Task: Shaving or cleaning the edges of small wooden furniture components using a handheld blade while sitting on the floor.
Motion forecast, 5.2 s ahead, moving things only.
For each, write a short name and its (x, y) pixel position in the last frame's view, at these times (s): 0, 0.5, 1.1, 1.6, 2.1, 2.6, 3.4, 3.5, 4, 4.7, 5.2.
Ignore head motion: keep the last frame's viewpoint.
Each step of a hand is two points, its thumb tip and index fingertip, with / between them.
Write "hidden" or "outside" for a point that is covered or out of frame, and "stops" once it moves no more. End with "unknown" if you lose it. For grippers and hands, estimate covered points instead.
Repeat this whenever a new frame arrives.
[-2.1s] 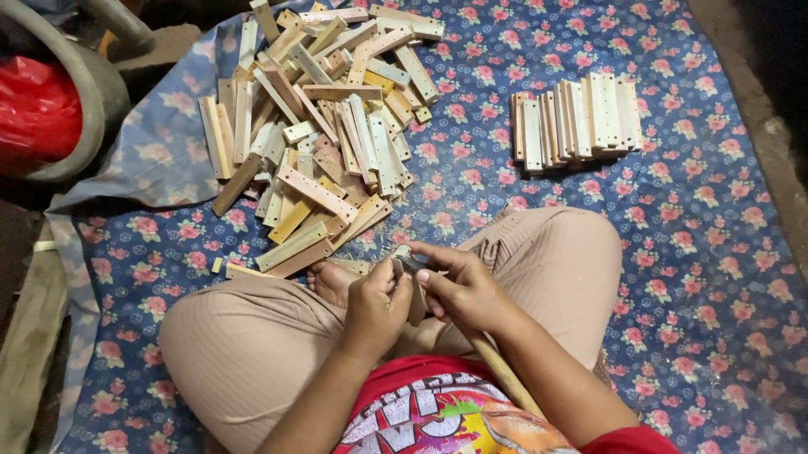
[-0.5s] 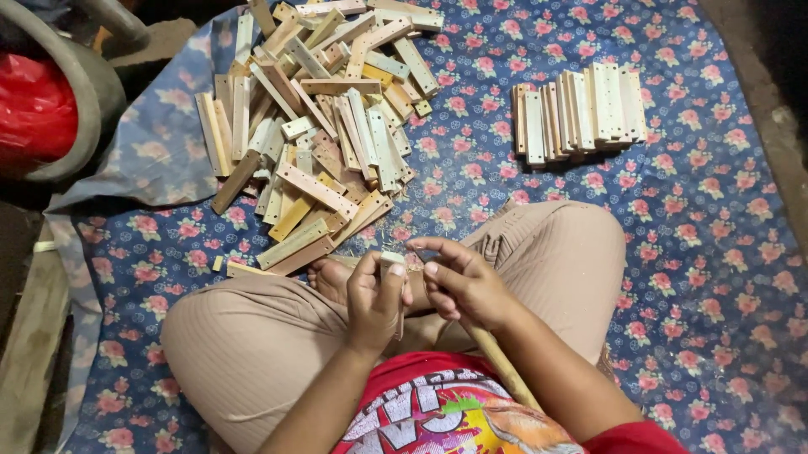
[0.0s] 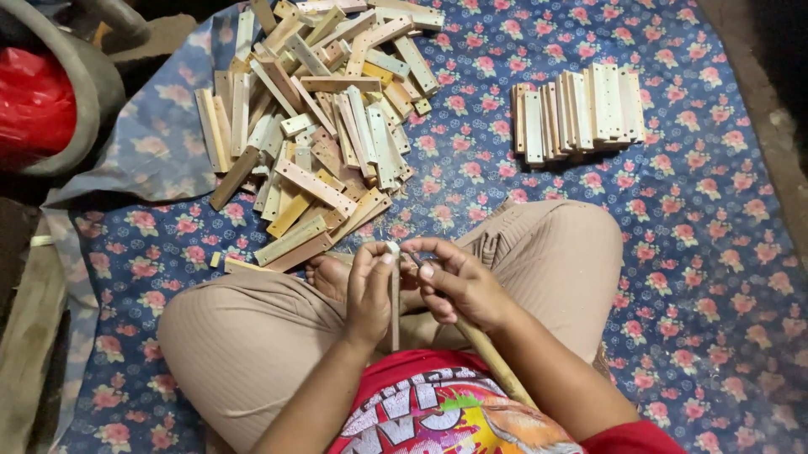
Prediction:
knife with long wooden handle: (481, 343) (481, 347) (481, 345) (479, 348) (490, 335) (480, 346) (496, 330) (492, 332) (553, 295) (571, 221) (567, 244)
whitish wooden slat: (394, 295) (400, 296) (399, 293) (398, 287) (406, 289) (392, 293) (408, 302) (402, 277) (477, 176) (543, 128) (548, 125)
left hand: (388, 255)/(393, 249) (393, 260)/(400, 244) (399, 266)/(398, 249) (405, 268)/(397, 252) (409, 269)/(404, 257) (396, 256)/(403, 262) (411, 266)/(418, 272) (382, 235)/(394, 232) (491, 194)/(483, 185) (546, 143)/(532, 129) (404, 199)/(400, 183)
right hand: (426, 271)/(411, 246) (420, 276)/(412, 244) (420, 274)/(409, 247) (417, 277)/(406, 244) (438, 255)/(424, 236) (421, 275)/(407, 246) (447, 248)/(435, 230) (437, 257)/(429, 228) (513, 213)/(520, 190) (557, 159)/(563, 151) (561, 154)/(553, 147)

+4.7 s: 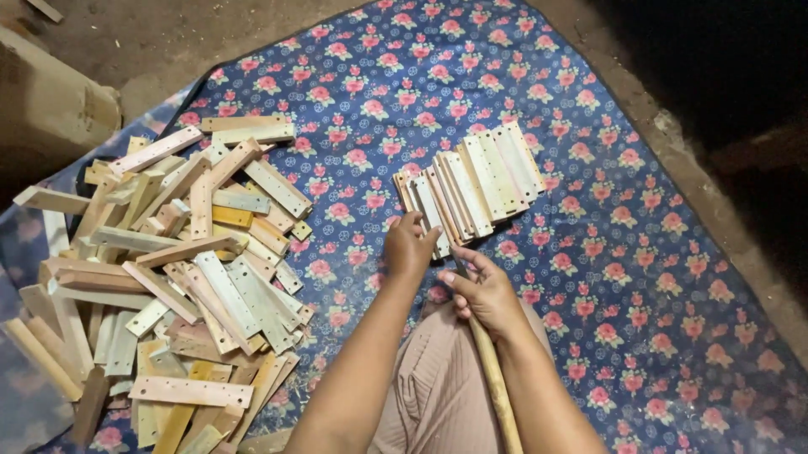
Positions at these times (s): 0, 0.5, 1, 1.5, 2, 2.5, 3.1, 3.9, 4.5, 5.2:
knife with long wooden handle: (486, 351) (486, 397) outside outside outside outside outside outside outside outside
yellow-orange wooden slat: (251, 401) (249, 442) outside outside outside outside outside outside outside outside
left hand: (439, 234)/(420, 218) (288, 372)/(275, 359) (272, 397)/(251, 387) outside outside outside outside outside outside outside
right hand: (449, 277)/(456, 252) (446, 285)/(438, 269) (352, 420)/(343, 395) outside outside outside outside outside outside outside

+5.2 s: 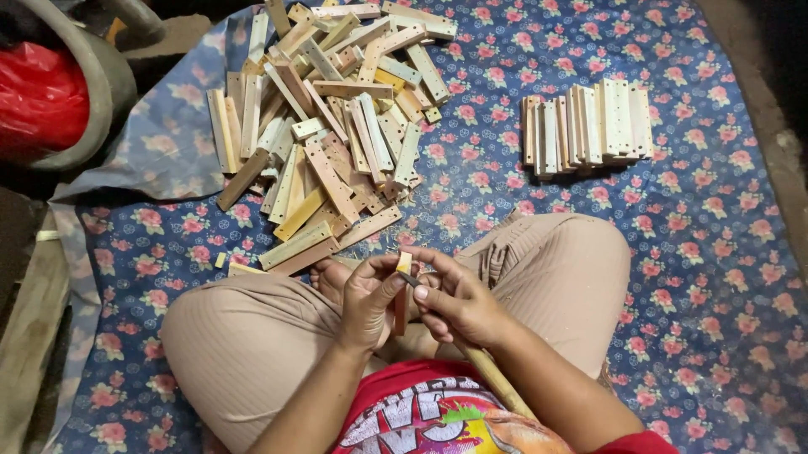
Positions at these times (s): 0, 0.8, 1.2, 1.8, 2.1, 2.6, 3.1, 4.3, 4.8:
knife with long wooden handle: (480, 359) (484, 359) (496, 340) (478, 357) (485, 350) (485, 345) (480, 353) (483, 350) (486, 345)
yellow-orange wooden slat: (401, 294) (402, 295) (404, 303) (391, 285) (393, 290) (394, 293) (396, 299) (397, 307) (371, 266)
left hand: (408, 277)/(398, 261) (410, 279)/(399, 262) (396, 271)/(401, 263) (399, 276)/(402, 272) (406, 275)/(405, 282) (406, 281)/(408, 286) (399, 270)/(405, 251) (395, 263)/(401, 262) (299, 237)/(333, 232)
right hand: (419, 290)/(408, 250) (424, 289)/(410, 252) (449, 263)/(435, 239) (419, 286)/(406, 258) (433, 276)/(419, 258) (433, 269)/(422, 252) (421, 283)/(411, 253) (426, 276)/(409, 253) (436, 273)/(422, 262)

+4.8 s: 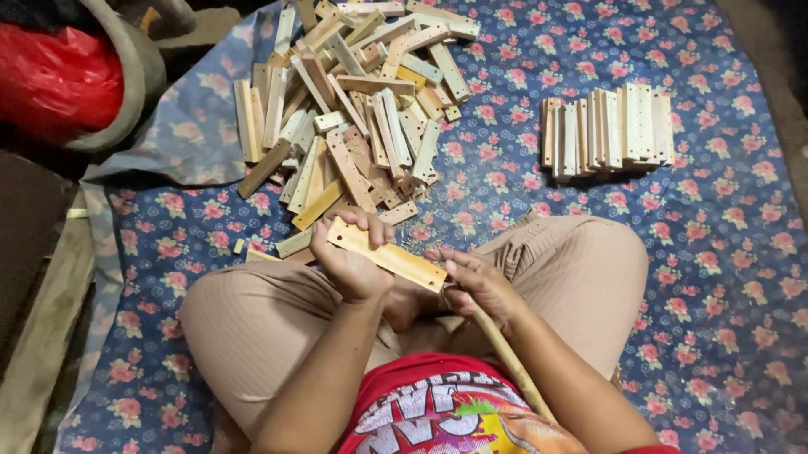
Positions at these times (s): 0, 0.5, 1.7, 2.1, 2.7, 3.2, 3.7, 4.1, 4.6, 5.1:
knife with long wooden handle: (496, 339) (533, 323) (495, 341) (495, 337) (490, 346) (500, 335) (497, 338) (492, 347) stops
yellow-orange wooden slat: (386, 255) (432, 282) (414, 257) (415, 255) (403, 276) (401, 276) (405, 282) (417, 280) stops
left hand: (316, 222)/(349, 219) (421, 306)/(425, 288) (424, 264)/(424, 246) (426, 260)/(423, 267) (413, 251)/(416, 254) (413, 262)/(412, 256) (418, 257)/(411, 231) (417, 263)/(416, 239) stops
right hand: (449, 265)/(435, 254) (470, 224)/(467, 201) (440, 257)/(429, 227) (441, 257)/(427, 231) (432, 265)/(419, 236) (448, 254)/(432, 235) (449, 257)/(437, 222) (431, 268)/(422, 229) stops

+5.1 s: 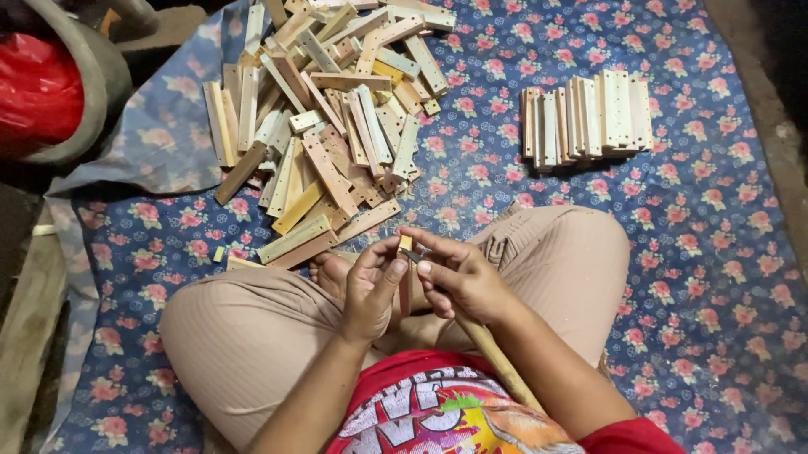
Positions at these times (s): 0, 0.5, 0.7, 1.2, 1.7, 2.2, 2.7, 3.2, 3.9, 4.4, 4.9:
knife with long wooden handle: (482, 339) (491, 332) (484, 341) (482, 342) (482, 335) (481, 337) (536, 319) (590, 242) (601, 213) (603, 211) (571, 243)
yellow-orange wooden slat: (405, 277) (399, 290) (397, 291) (393, 294) (390, 292) (398, 290) (437, 229) (557, 137) (564, 122) (579, 115) (579, 115)
left hand: (403, 265)/(400, 241) (378, 251)/(405, 237) (384, 249)/(406, 249) (402, 257)/(406, 264) (399, 265)/(399, 277) (414, 258)/(416, 267) (418, 197)/(415, 190) (557, 138)/(539, 133) (561, 164)/(560, 104) (586, 157)/(577, 94) (429, 204)/(426, 182)
right hand: (424, 267)/(410, 227) (443, 250)/(429, 219) (427, 266)/(413, 238) (425, 274)/(409, 252) (430, 254)/(412, 234) (424, 260)/(410, 240) (480, 234)/(481, 207) (586, 158)/(596, 151) (598, 150)/(604, 146) (603, 141)/(606, 134) (520, 165)/(506, 160)

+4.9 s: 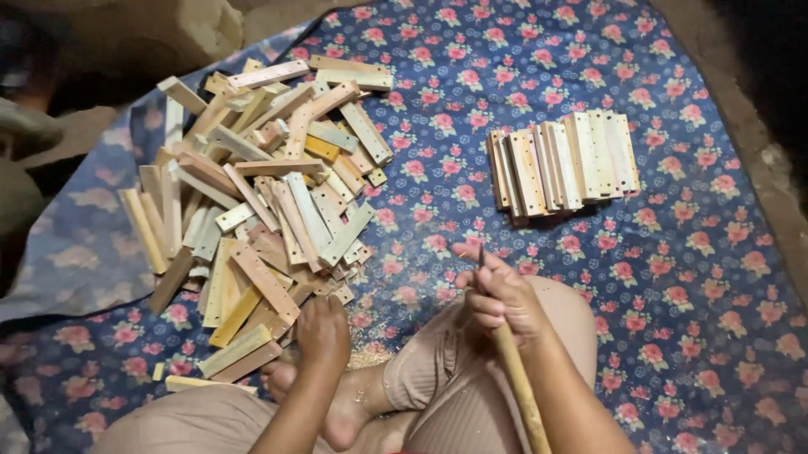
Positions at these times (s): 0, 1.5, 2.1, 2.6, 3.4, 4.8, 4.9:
knife with long wooden handle: (511, 356) outside outside outside outside outside outside
pinkish-brown wooden slat: hidden (332, 412) (308, 451) (315, 447) outside (331, 436) (333, 448)
left hand: (373, 286)/(365, 266) outside/(308, 433) outside/(288, 438) outside outside outside/(316, 449) outside/(313, 433)
right hand: (446, 268)/(435, 254) outside/(317, 411) outside/(315, 418) outside/(293, 448) (351, 431)/(335, 402) (340, 442)/(327, 411) (353, 429)/(340, 396)

